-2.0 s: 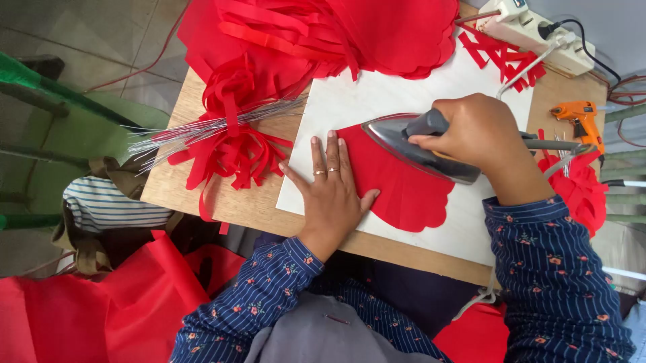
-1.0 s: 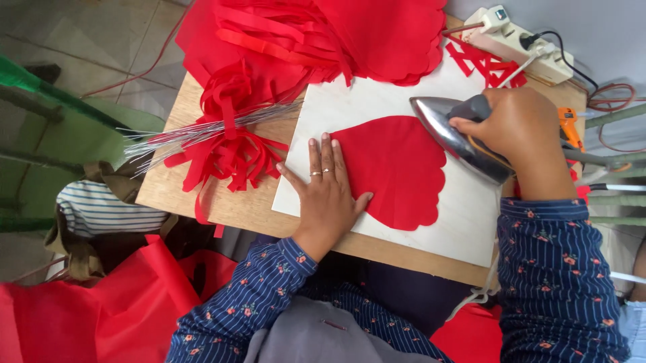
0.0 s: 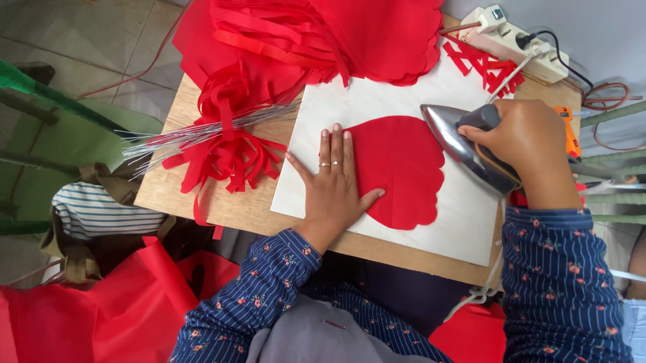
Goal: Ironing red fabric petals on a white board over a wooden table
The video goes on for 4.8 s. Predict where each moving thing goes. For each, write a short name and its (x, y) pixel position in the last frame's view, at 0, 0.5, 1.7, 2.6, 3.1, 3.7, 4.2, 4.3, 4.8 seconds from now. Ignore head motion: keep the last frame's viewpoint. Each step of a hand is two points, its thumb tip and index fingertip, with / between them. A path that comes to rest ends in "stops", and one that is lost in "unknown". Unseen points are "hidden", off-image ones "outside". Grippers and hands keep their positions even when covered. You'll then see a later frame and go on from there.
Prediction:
gray clothes iron: (472, 146) (450, 150) (458, 190) (448, 220) (430, 181) (446, 225) (418, 190) (419, 199) (426, 200)
left hand: (386, 189)/(348, 133) (387, 194)/(351, 135) (343, 116)/(361, 89) (408, 132)/(442, 106) (405, 133)/(424, 126) (409, 123)/(428, 116) (403, 130)/(425, 118) stops
right hand: (463, 129)/(501, 132) (437, 135)/(471, 136) (451, 183)/(485, 181) (442, 238)/(464, 224) (421, 187)/(442, 176) (438, 243)/(458, 227) (407, 203)/(426, 189) (409, 219)/(431, 203) (421, 215)/(438, 195)

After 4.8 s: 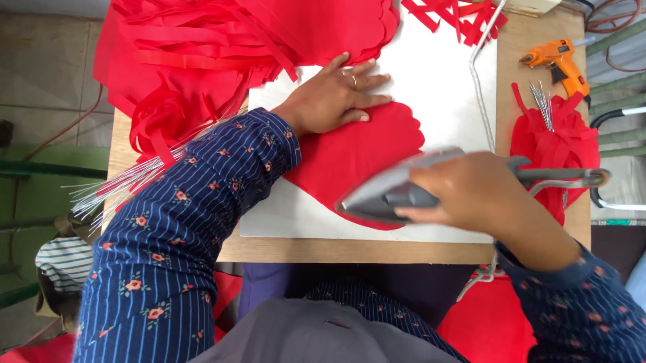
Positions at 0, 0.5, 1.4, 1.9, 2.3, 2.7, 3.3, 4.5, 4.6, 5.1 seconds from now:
gray clothes iron: (406, 192) (412, 206) (416, 193) (454, 182) (410, 181) (438, 176) (417, 179) (535, 183) stops
red fabric petal: (355, 157) (355, 157) (355, 157) (355, 157) (355, 157) (355, 157) (355, 157) (355, 157) (367, 170) (399, 177)
left hand: (369, 115)/(390, 97) (369, 113)/(388, 105) (369, 113)/(387, 101) (329, 159)/(337, 122) (325, 248)/(318, 182) (329, 244)/(318, 181) (328, 244)/(318, 183) (306, 159)/(299, 149) (304, 157)/(293, 160) (332, 185)/(344, 176)
right hand: (403, 211)/(419, 183) (403, 234)/(420, 212) (406, 214)/(425, 192) (452, 179)/(489, 168) (402, 188)/(423, 165) (431, 176)/(468, 159) (407, 180)/(441, 165) (571, 195)/(565, 205) (574, 198)/(550, 218) (571, 197)/(548, 218)

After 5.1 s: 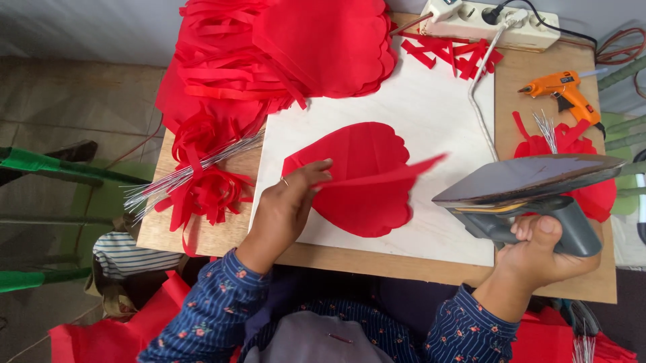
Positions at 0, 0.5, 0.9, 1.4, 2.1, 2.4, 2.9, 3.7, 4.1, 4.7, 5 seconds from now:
gray clothes iron: (523, 200) (526, 200) (524, 200) (523, 201) (526, 201) (509, 182) (386, 195) (392, 211) (431, 206) (420, 226) (424, 189)
red fabric petal: (376, 184) (335, 188) (325, 193) (326, 138) (359, 186) (342, 182) stops
left hand: (317, 187)/(327, 179) (280, 168)/(287, 163) (280, 185)/(293, 175) (290, 88)/(305, 104) (326, 245)/(341, 233) (319, 240)/(331, 226) (319, 245)/(321, 199) (324, 244)/(315, 197) (324, 243)/(315, 196) (321, 248)/(316, 196) (324, 250)/(331, 205)
right hand: (551, 213)/(537, 236) (553, 214)/(549, 233) (551, 215)/(561, 225) (552, 219)/(539, 228) (555, 216)/(552, 230) (532, 185)/(552, 189) (380, 200)/(398, 179) (381, 216)/(406, 196) (420, 205)/(457, 196) (416, 247)/(430, 221) (424, 193)/(455, 172)

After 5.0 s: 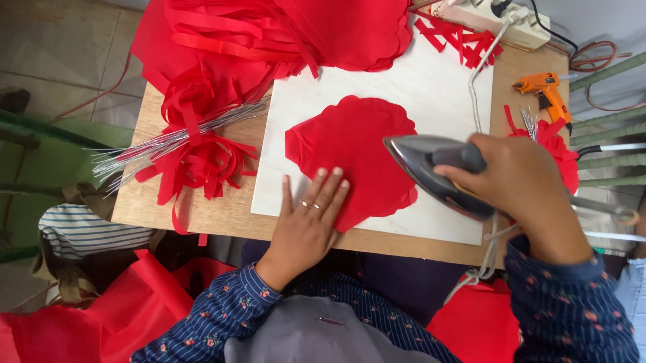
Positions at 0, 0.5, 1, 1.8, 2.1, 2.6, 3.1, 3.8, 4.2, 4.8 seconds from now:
gray clothes iron: (442, 171) (404, 140) (394, 141) (466, 90) (512, 119) (506, 156) (509, 153) (486, 138) (380, 150) (418, 115)
red fabric petal: (361, 159) (361, 159) (361, 159) (361, 159) (381, 149) (415, 24) outside (351, 14) stops
left hand: (334, 228)/(348, 183) (341, 228)/(353, 191) (345, 228)/(355, 191) (340, 219)/(356, 194) (352, 189)/(373, 175) outside outside (316, 150)/(317, 147) (338, 220)/(336, 182) (343, 221)/(336, 184)
right hand: (444, 175)/(473, 157) (400, 138)/(423, 122) (386, 140)/(405, 129) (465, 70)/(498, 79) (535, 113)/(551, 123) (540, 164)/(533, 175) (543, 167)/(533, 178) (499, 140)/(520, 140) (378, 152)/(394, 131) (404, 101)/(436, 98)

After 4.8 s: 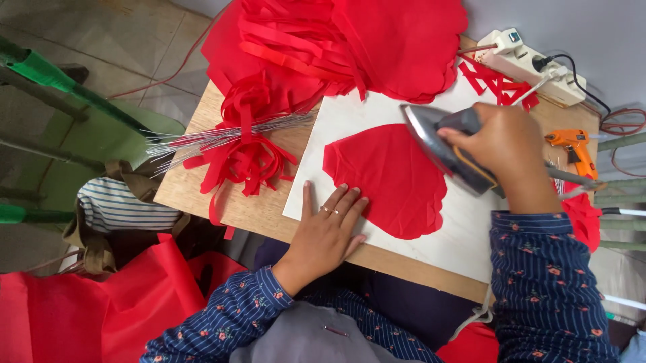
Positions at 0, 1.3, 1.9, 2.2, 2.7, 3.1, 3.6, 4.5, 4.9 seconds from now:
gray clothes iron: (452, 146) (499, 154) (414, 156) (419, 138) (426, 182) (438, 174) (419, 167) stops
left hand: (367, 235)/(366, 198) (421, 277)/(432, 248) (401, 262)/(422, 245) (402, 270)/(425, 245) (377, 200)/(376, 174) (385, 201)/(361, 158) (391, 209)/(354, 156) (387, 214)/(353, 158) (388, 213)/(353, 157)
right hand: (440, 131)/(471, 133) (499, 150)/(532, 146) (405, 161)/(425, 146) (413, 136)/(445, 124) (418, 172)/(446, 170) (429, 162)/(455, 162) (410, 160)/(445, 156) stops

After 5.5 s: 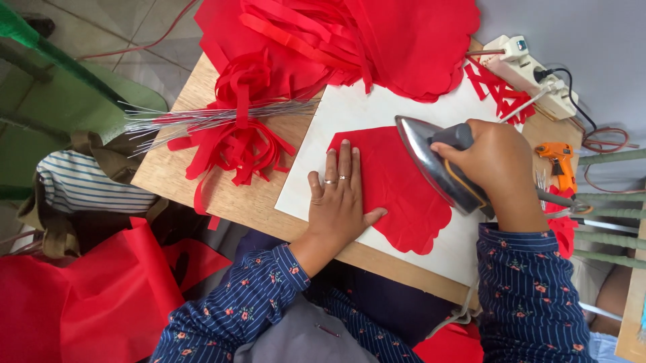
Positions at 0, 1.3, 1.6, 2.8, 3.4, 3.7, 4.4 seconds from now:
gray clothes iron: (446, 161) (427, 170) (461, 168) (411, 213) (416, 233) (446, 259) (406, 214)
right hand: (434, 145)/(472, 151) (425, 152)/(453, 153) (458, 146)/(490, 148) (406, 221)/(427, 212) (413, 254)/(423, 227) (443, 273)/(457, 244) (402, 229)/(416, 206)

